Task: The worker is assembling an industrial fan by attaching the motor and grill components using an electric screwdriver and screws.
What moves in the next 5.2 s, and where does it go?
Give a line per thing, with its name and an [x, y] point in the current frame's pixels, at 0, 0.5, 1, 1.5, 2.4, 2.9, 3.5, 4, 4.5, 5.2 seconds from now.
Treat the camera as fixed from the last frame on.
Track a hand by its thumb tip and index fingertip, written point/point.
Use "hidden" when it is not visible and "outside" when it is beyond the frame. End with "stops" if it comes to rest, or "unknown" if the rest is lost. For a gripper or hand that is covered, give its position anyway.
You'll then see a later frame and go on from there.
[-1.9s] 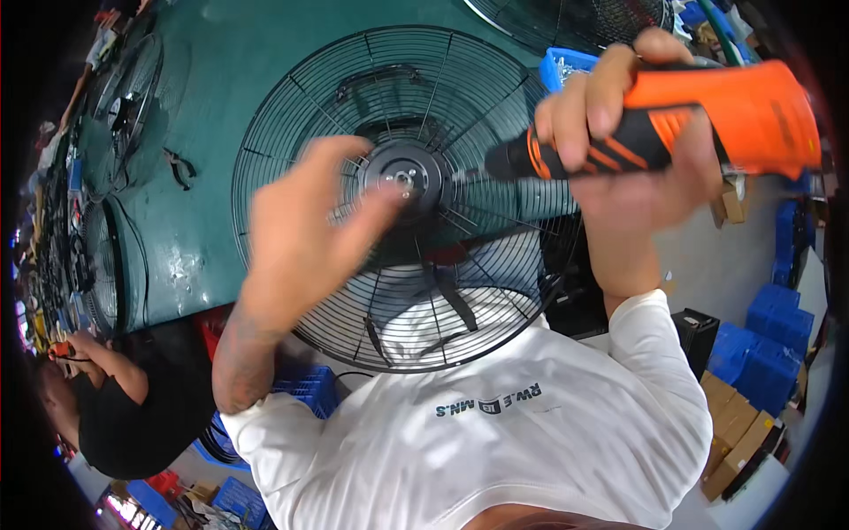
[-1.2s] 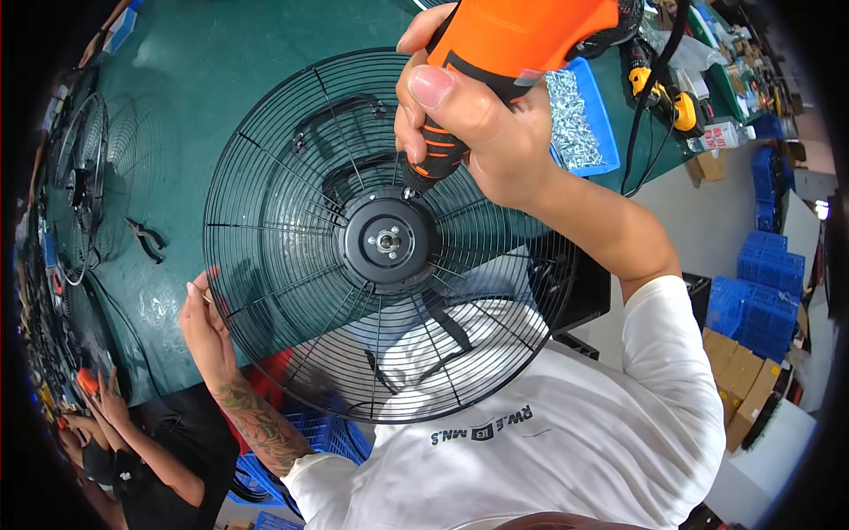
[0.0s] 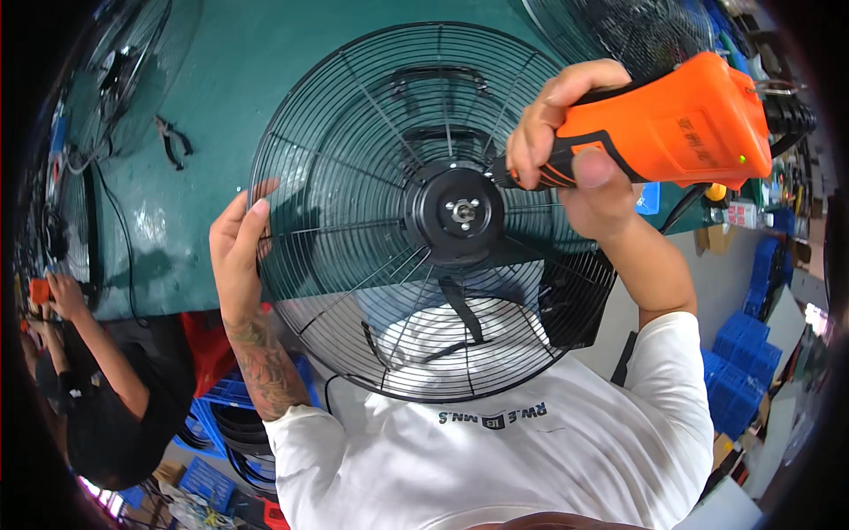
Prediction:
orange and black electric screwdriver: [637, 132] [611, 119] [667, 104] [685, 162] [620, 339] [628, 285] [546, 133] [460, 86] [495, 101] [484, 111]
small silver screw: hidden hidden hidden [319, 226] [436, 246] [435, 252] [403, 201] [409, 198] stops
left hand: [262, 200]/[276, 185] [260, 195]/[277, 179] [266, 248]/[275, 229] [318, 262]/[324, 233] [428, 282]/[417, 273] [436, 285]/[417, 278] [258, 232]/[223, 211] [258, 235]/[261, 207] [264, 235]/[269, 207] [214, 283]/[208, 236]
right hand: [576, 169]/[549, 93] [616, 153]/[537, 67] [744, 139]/[645, 12] [811, 202]/[738, 29] [751, 400]/[725, 261] [770, 328]/[696, 146] [571, 104]/outside [407, 97]/[390, 39] [399, 154]/[382, 111] [402, 169]/[373, 118]

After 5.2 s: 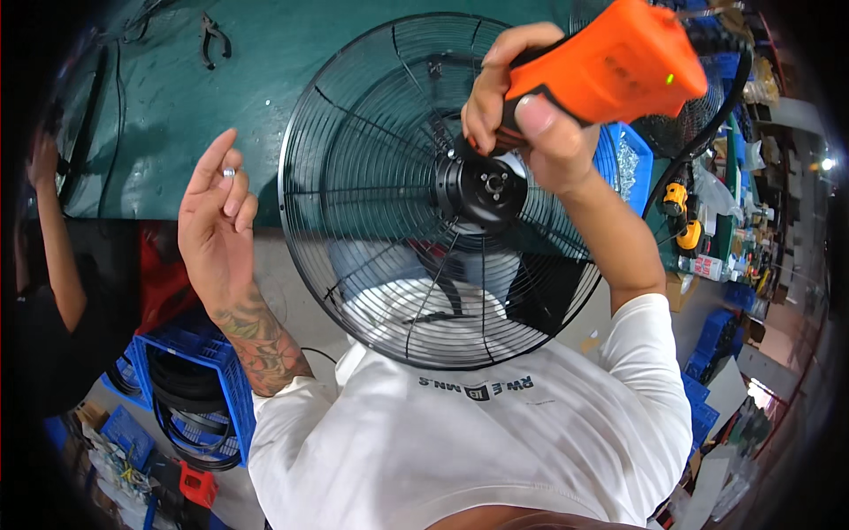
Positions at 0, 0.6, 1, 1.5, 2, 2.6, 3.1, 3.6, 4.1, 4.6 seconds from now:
orange and black electric screwdriver: [584, 82] [693, 261] [686, 296] [679, 305] [621, 229] [577, 240] [587, 234] [658, 359] [681, 310] [666, 210]
small silver screw: [228, 172] [443, 220] [464, 249] [467, 253] [459, 221] [456, 217] stops
small silver screw: hidden hidden hidden hidden hidden hidden [428, 213] [461, 249] [497, 264] [512, 210]
left hand: [224, 177]/[231, 131] [469, 252]/[485, 238] [486, 278]/[486, 258] [486, 283]/[484, 263] [317, 185]/[345, 140] [337, 176]/[383, 171] [421, 242]/[408, 247] [472, 286]/[472, 271] [490, 284]/[493, 240] [354, 165]/[377, 107]
right hand: [512, 98]/[491, 58] [754, 337]/[772, 220] [730, 374]/[762, 279] [723, 389]/[757, 290] [627, 250]/[571, 136] [553, 278]/[519, 185] [550, 266]/[521, 167] [685, 437]/[734, 357] [721, 352]/[718, 254] [651, 215]/[632, 151]

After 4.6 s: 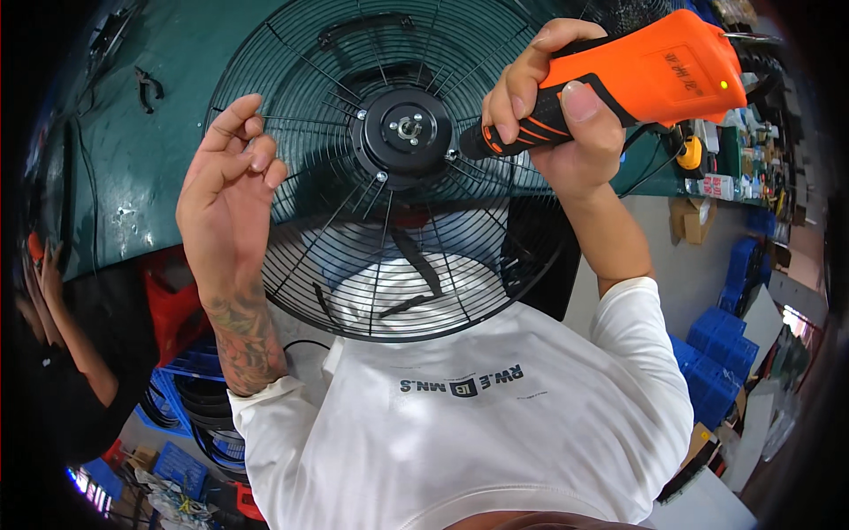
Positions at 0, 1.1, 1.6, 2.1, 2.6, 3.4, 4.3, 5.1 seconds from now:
orange and black electric screwdriver: [604, 90] [642, 97] [575, 6] outside outside [651, 145] [647, 130] [647, 130]
black wire fan grill with motor: [406, 132] [410, 128] [425, 124] [442, 118] [551, 119] [445, 129] hidden outside
left hand: [244, 155]/[261, 97] [222, 165]/[221, 138] [220, 162]/[219, 138] [216, 163]/[219, 141] [188, 144]/[166, 131] [470, 14]/outside [85, 85]/[94, 70] [120, 8]/[125, 10]
right hand: [579, 99]/[531, 33] [630, 167]/[534, 59] outside [460, 19]/[464, 9] outside [666, 148]/[648, 138] [514, 140]/[512, 138] [485, 152]/[490, 159]

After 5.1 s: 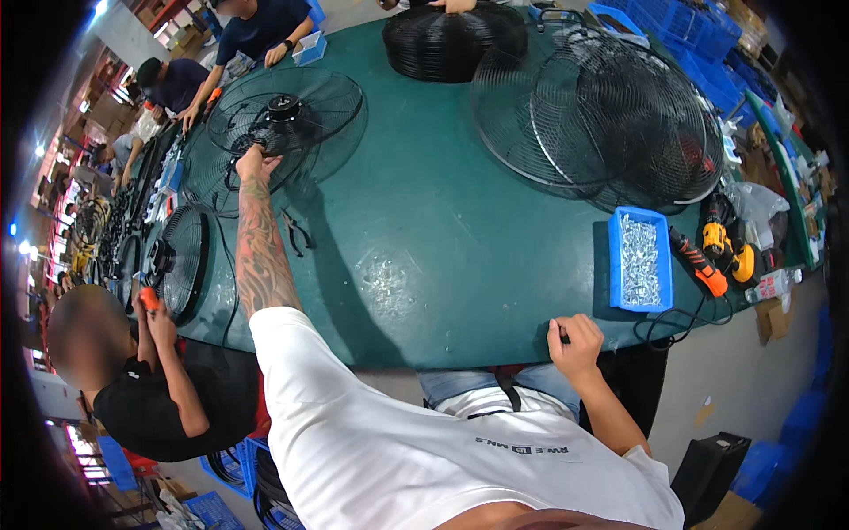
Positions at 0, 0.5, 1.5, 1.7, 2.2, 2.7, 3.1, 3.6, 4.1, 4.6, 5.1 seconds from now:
black fan motor with handle: hidden hidden hidden hidden [616, 395] [490, 319] [491, 310] [488, 311] [488, 312] [488, 305] [489, 301]
left hand: [260, 144]/[265, 147] [404, 155]/[402, 143] [570, 354]/[594, 327] [575, 353]/[600, 328] [592, 394]/[605, 337] [505, 353]/[449, 296] [496, 349]/[451, 302] [496, 347]/[451, 302] [493, 348]/[449, 303] [502, 343]/[450, 299] [504, 340]/[451, 297]
right hand: [556, 322]/[560, 327] [551, 332]/[557, 334] [550, 341]/[552, 344] [569, 354]/[571, 354] [636, 387]/[633, 377] [470, 248]/[469, 237] [489, 343]/[494, 272] [480, 342]/[492, 278] [484, 344]/[493, 277] [548, 246]/[558, 192] [557, 157]/[544, 134]

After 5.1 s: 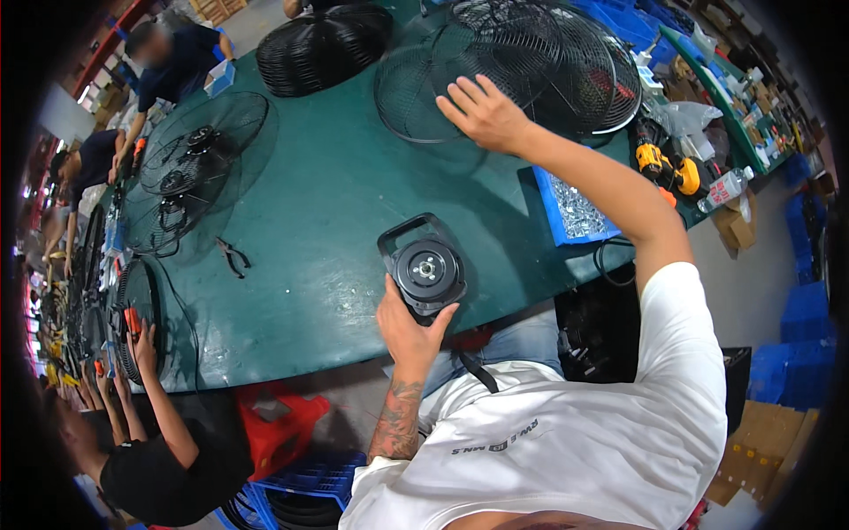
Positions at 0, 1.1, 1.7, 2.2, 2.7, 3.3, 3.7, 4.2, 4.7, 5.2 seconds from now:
black wire fan grill: [444, 82] [380, 221] [429, 280] stops
left hand: [455, 307]/[389, 277] [278, 333]/[254, 293] [322, 340]/[306, 305] [307, 321]/[306, 295] [244, 297]/[237, 291] [567, 217]/[576, 206] [572, 205]/[570, 205] [580, 179]/[581, 181] [601, 184]/[591, 186] [581, 214]/[575, 212]
right hand: [462, 115]/[442, 96] [589, 217]/[552, 192] [558, 274]/[548, 232] [554, 296]/[549, 249] [639, 227]/[613, 231] [631, 164]/[598, 180] [639, 175]/[618, 176] stops

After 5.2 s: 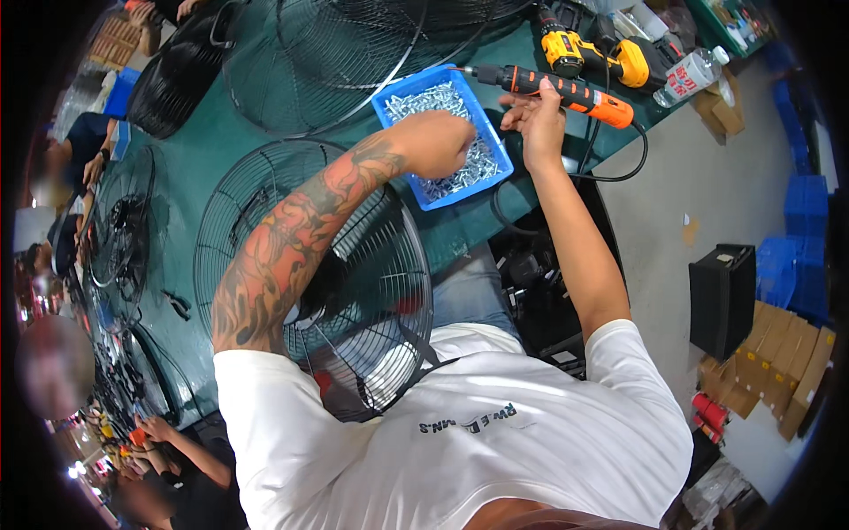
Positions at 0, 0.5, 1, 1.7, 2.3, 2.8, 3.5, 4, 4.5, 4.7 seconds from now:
orange and black electric screwdriver: [560, 91] [646, 160] [370, 378] [222, 356] [203, 228] [199, 229] [178, 272] [189, 276] [169, 267] [174, 301]
black wire fan grill: [316, 281] [316, 281] [316, 281] [316, 281] [316, 281] [307, 289] [297, 289] [282, 296] [270, 309] [270, 309]
small silver screw: hidden [363, 253] [335, 334] [278, 308] [229, 284] [221, 277] [208, 305] hidden hidden hidden
left hand: [458, 156]/[453, 154] [366, 262]/[363, 253] [343, 340]/[335, 332] [297, 341]/[277, 331] [209, 348]/[214, 337] [208, 347]/[218, 331] [230, 341]/[223, 323] [228, 339]/[224, 321] [193, 359]/[196, 338] [180, 356]/[186, 330]
right hand: [548, 83]/[517, 86] [715, 190]/[628, 53] [431, 486]/[274, 322] [207, 335]/[198, 302] [178, 201]/[183, 174] [181, 223]/[185, 192] [180, 290]/[190, 242] [185, 291]/[193, 244] [132, 278]/[121, 240] [125, 317]/[109, 276]

